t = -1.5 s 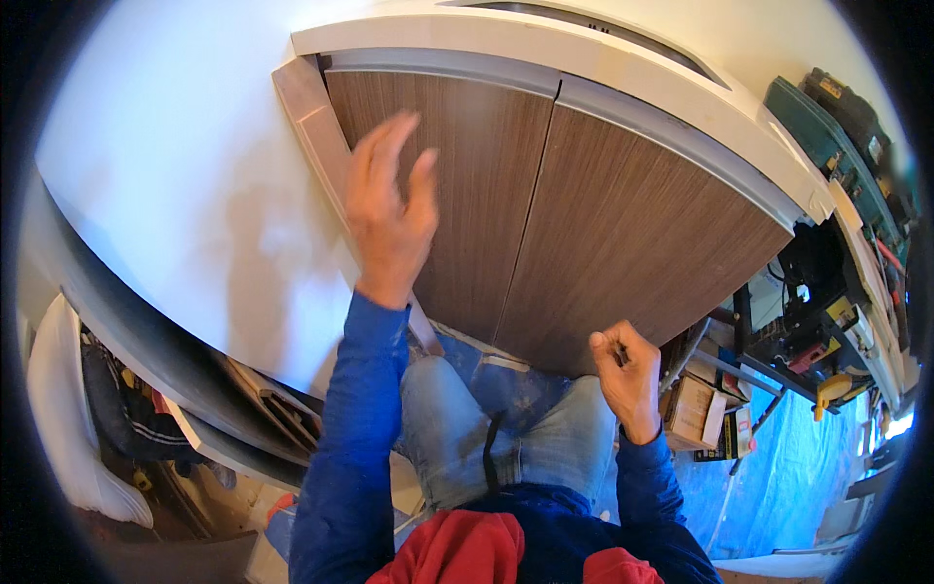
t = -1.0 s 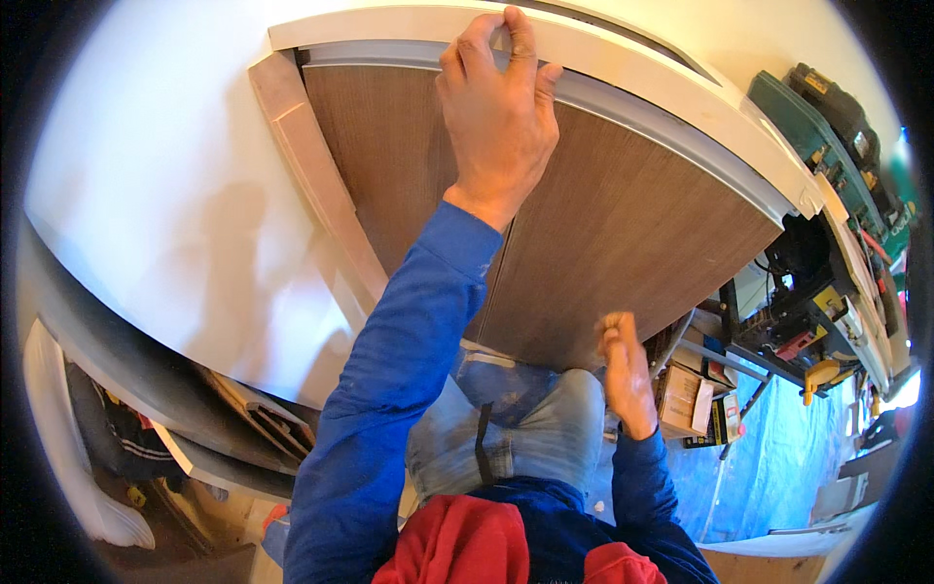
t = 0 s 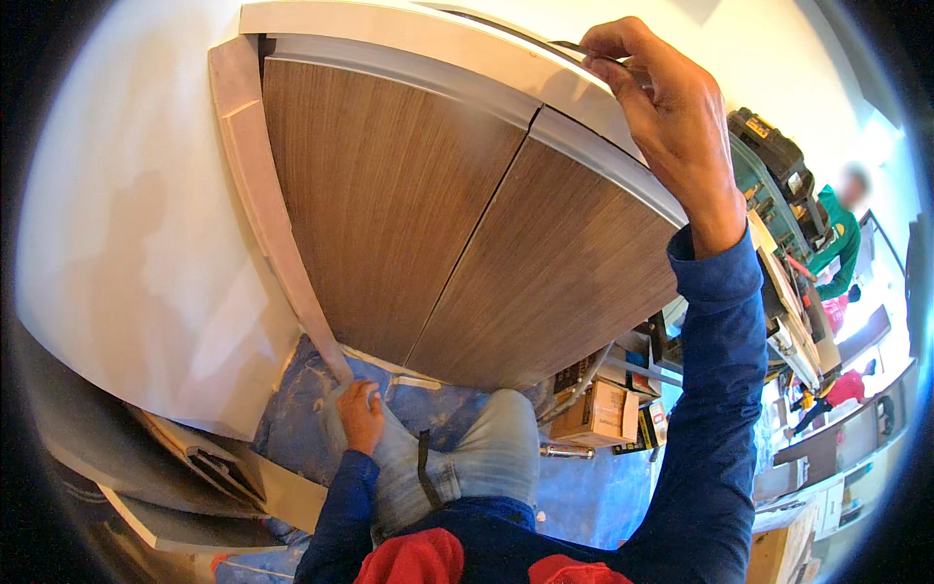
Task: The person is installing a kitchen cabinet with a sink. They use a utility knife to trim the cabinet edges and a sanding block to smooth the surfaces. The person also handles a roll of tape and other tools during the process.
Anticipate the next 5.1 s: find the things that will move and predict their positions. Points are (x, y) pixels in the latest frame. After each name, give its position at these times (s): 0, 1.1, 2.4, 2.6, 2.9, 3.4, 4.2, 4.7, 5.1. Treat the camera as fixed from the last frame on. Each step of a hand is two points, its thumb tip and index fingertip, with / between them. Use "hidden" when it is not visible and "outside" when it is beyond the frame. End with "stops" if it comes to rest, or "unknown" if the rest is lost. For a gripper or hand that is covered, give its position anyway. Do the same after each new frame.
metal utility knife blade: (588, 53) (552, 65) (547, 64) (543, 56) (548, 57) (539, 36) (616, 250) (612, 254) (560, 266)
left hand: (377, 397)/(374, 386) (375, 398)/(374, 387) (373, 395)/(372, 386) (374, 396)/(373, 386) (374, 396)/(373, 386) (383, 369)/(376, 357) (518, 52)/(487, 39) (505, 53)/(480, 37) (527, 53)/(487, 41)
right hand: (596, 66)/(590, 43) (576, 63)/(567, 55) (575, 55)/(567, 56) (575, 54)/(568, 53) (580, 57)/(577, 55) (580, 31)/(575, 31) (628, 254)/(632, 255) (608, 266)/(606, 252) (565, 273)/(563, 266)

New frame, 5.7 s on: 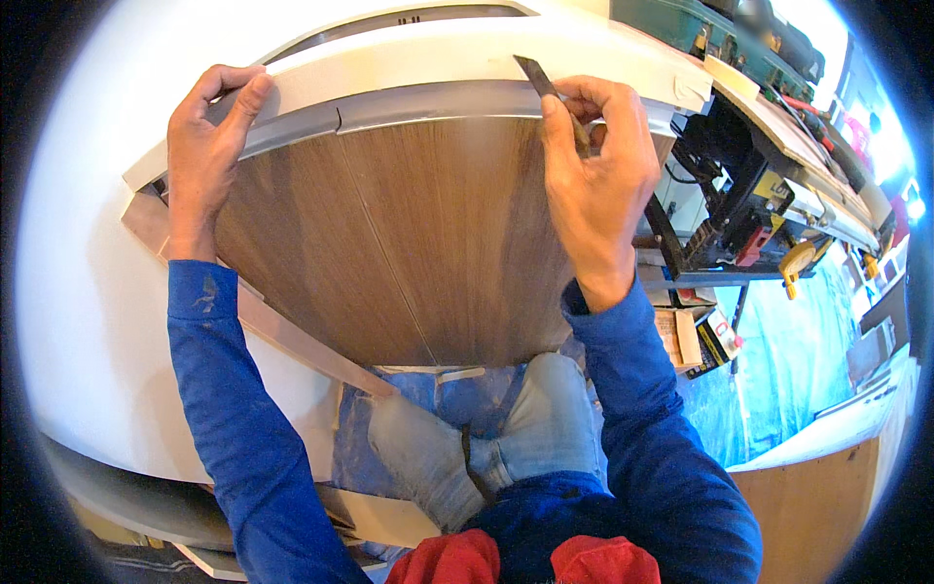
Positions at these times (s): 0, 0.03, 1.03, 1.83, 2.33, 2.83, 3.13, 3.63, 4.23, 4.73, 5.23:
metal utility knife blade: (544, 86) (545, 83) (528, 82) (520, 80) (520, 79) (520, 82) (508, 85) (512, 85) (527, 84) (449, 103) (383, 126)
left hand: (264, 76)/(262, 82) (267, 76)/(262, 81) (276, 81)/(258, 86) (273, 120)/(260, 69) (275, 121)/(262, 69) (276, 121)/(263, 69) (275, 121)/(260, 71) (271, 126)/(256, 75) (272, 129)/(255, 78) (290, 120)/(253, 57) (242, 153)/(239, 157)
right hand: (555, 110)/(564, 92) (553, 108)/(563, 89) (538, 108)/(550, 93) (537, 105)/(548, 90) (534, 107)/(546, 91) (540, 106)/(552, 91) (524, 112)/(532, 99) (532, 114)/(539, 99) (540, 112)/(551, 99) (475, 133)/(485, 112) (409, 110)/(398, 97)

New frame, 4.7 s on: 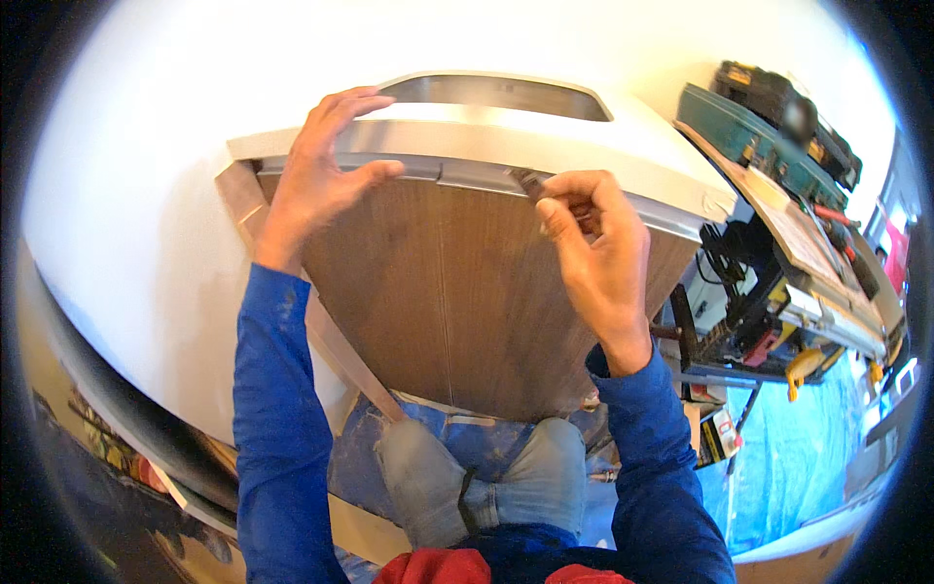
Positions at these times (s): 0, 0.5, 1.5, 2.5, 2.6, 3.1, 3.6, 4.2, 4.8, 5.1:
metal utility knife blade: (531, 185) (482, 192) (427, 127) (430, 128) (428, 123) (384, 93) (392, 106) (391, 106) (405, 109) (405, 110)
left hand: (405, 160)/(388, 97) (362, 173)/(354, 173) (378, 150)/(361, 111) unknown
right hand: (545, 214)/(556, 199) (504, 186)/(498, 174) (455, 116)/(428, 116) (456, 114)/(431, 117) (456, 113)/(434, 112) (394, 83)/(401, 80) (394, 81)/(408, 85) (402, 77)/(411, 81) stops

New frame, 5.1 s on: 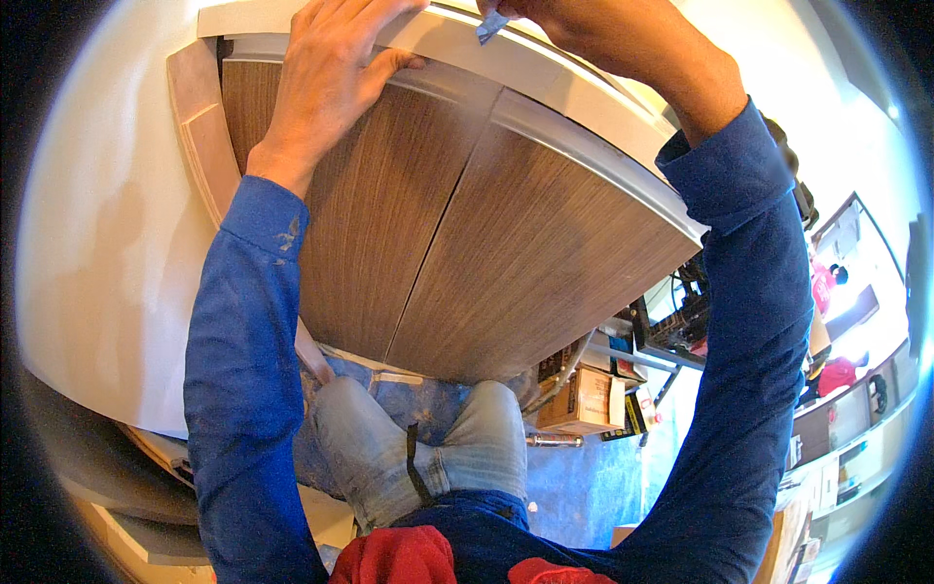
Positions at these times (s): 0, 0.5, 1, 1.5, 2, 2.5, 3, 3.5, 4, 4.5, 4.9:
metal utility knife blade: (493, 25) (488, 31) (463, 24) (469, 25) (617, 298) (565, 337) (507, 382) (565, 301) (553, 275) (549, 379) (577, 94)
left hand: (406, 49)/(417, 2) (407, 49)/(419, 1) (414, 49)/(421, 3) (411, 49)/(418, 4) (459, 80)/(467, 4) (562, 351)/(548, 326) (499, 369)/(491, 372) (431, 287)/(433, 320) (402, 312)/(411, 330) (402, 472)/(398, 494) (267, 209)/(272, 262)
right hand: outside/(519, 5) (511, 1)/(506, 9) outside outside/(501, 2) (628, 309)/(630, 293) (569, 353)/(574, 337) (516, 390)/(518, 377) (570, 305)/(564, 296) (562, 277)/(553, 267) (561, 389)/(558, 374) (591, 103)/(591, 97)

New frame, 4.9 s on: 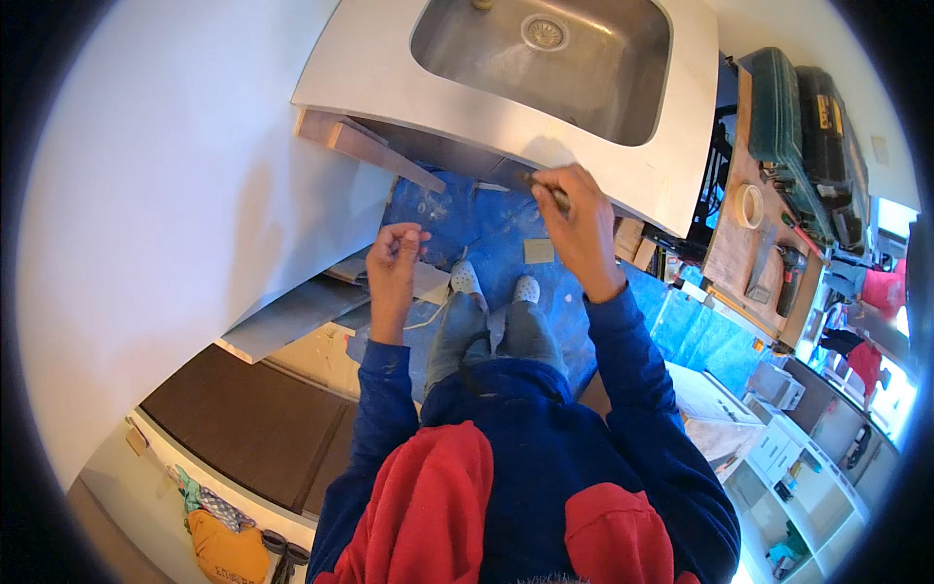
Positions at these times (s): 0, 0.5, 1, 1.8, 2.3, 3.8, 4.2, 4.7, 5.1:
metal utility knife blade: (537, 184) (515, 153) (513, 155) (505, 152) (510, 151) (504, 145) (500, 142) (514, 149) (519, 146)
left hand: (416, 236)/(418, 238) (420, 336)/(419, 336) (410, 330)/(411, 333) (409, 340)/(410, 343) (410, 344)/(412, 346) (420, 349)/(421, 352) stops
right hand: (542, 192)/(546, 185) (522, 161)/(519, 150) (523, 165)/(519, 153) (516, 162)/(511, 148) (517, 165)/(511, 147) (525, 164)/(513, 148) (521, 162)/(509, 143) (525, 163)/(517, 148) (527, 162)/(518, 144)

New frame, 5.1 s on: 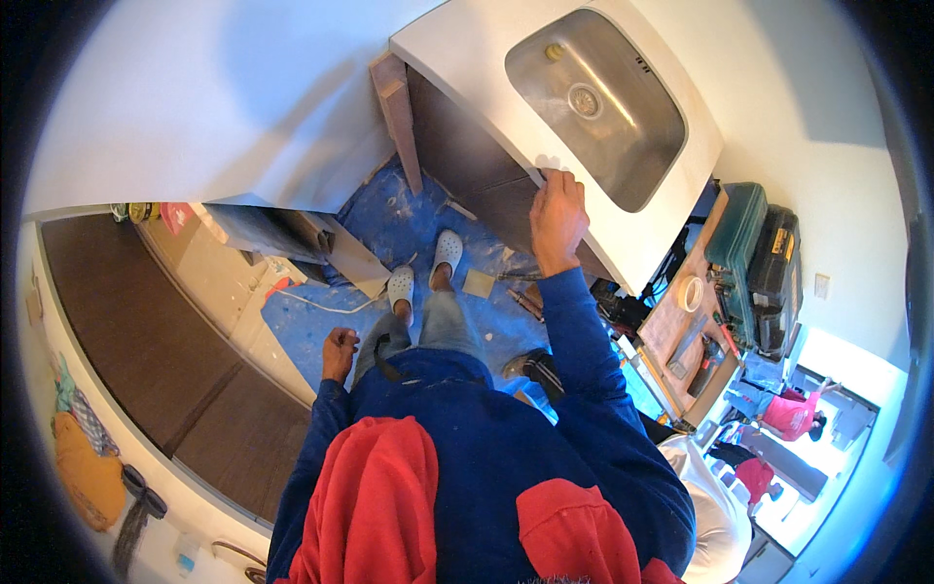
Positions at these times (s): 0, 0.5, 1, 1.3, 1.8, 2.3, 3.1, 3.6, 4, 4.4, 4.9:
metal utility knife blade: (544, 174) (499, 124) (419, 49) (404, 39) (413, 44) (496, 119) (521, 352) (518, 343) (518, 351) (509, 380) (520, 388)
left hand: (352, 331)/(353, 336) (348, 343)/(351, 348) (351, 360)/(357, 365) (351, 363)/(358, 368) (350, 366)/(356, 368) (342, 345)/(347, 347) (376, 38)/(388, 65) (430, 73)/(434, 103) (510, 145)/(503, 173) (556, 203)/(558, 191) (575, 223)/(576, 208)
right hand: (544, 189)/(545, 172) (505, 135)/(503, 122) (428, 59)/(424, 48) (417, 47)/(412, 37) (426, 46)/(416, 39) (511, 129)/(501, 118) (522, 357)/(520, 352) (525, 357)/(525, 349) (522, 365)/(524, 357) (511, 386)/(511, 380) (520, 394)/(521, 388)

